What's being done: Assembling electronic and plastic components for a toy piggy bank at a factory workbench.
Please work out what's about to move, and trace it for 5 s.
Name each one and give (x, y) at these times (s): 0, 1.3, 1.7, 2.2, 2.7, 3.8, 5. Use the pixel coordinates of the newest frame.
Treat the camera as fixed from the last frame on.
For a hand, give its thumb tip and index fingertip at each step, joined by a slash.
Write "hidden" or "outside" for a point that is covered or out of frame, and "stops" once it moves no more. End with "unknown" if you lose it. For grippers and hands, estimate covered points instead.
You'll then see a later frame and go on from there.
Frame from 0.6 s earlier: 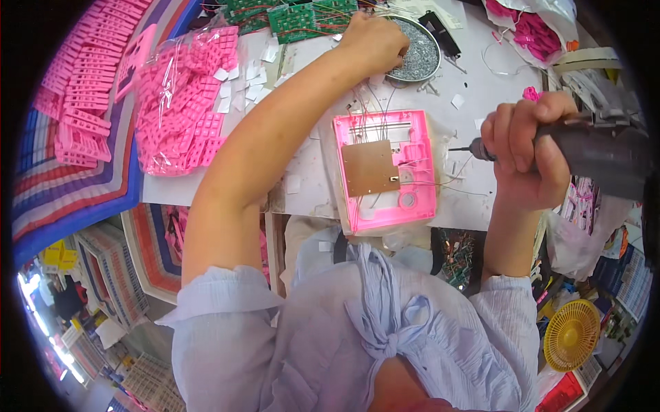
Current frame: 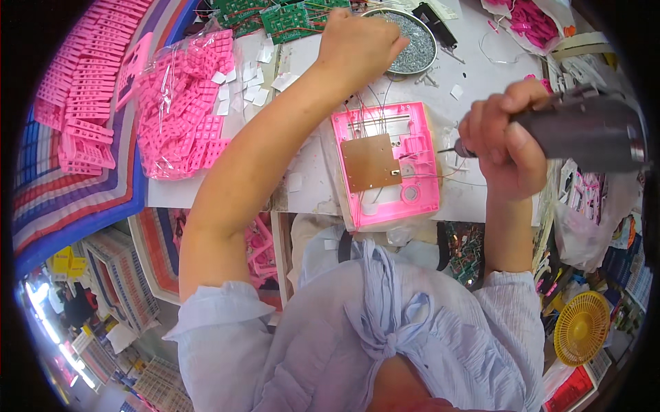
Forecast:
dark gray electric screwdriver: (562, 132) (547, 171) (539, 177) (498, 146) (530, 172) (443, 135) hidden
brown circuit board with wires: (370, 162) (370, 162) (370, 162) (366, 160) (359, 160) (339, 179) (369, 161)
left hand: (399, 42)/(385, 45) (384, 170)/(387, 167) (385, 179)/(383, 173) (366, 183)/(356, 185) (370, 181)/(372, 176) (356, 203)/(351, 192) (369, 180)/(363, 164)
right hand: (510, 131)/(505, 94) (491, 184)/(489, 135) (485, 189)/(482, 141) (393, 143)/(412, 127) (459, 192)/(452, 137) (331, 156)/(345, 133) (379, 167)/(372, 159)

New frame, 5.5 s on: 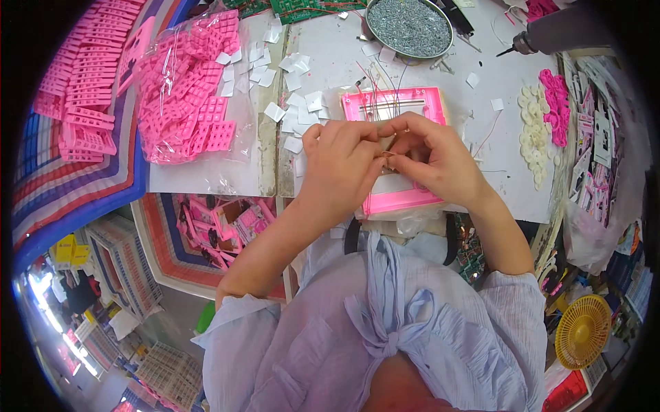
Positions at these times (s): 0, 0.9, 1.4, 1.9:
left hand: (376, 163)/(378, 154) (373, 171)/(374, 164) (367, 173)/(369, 164) (372, 175)/(372, 166)
right hand: (390, 160)/(384, 139) (389, 165)/(385, 140) (392, 166)/(382, 139) (397, 167)/(394, 154)

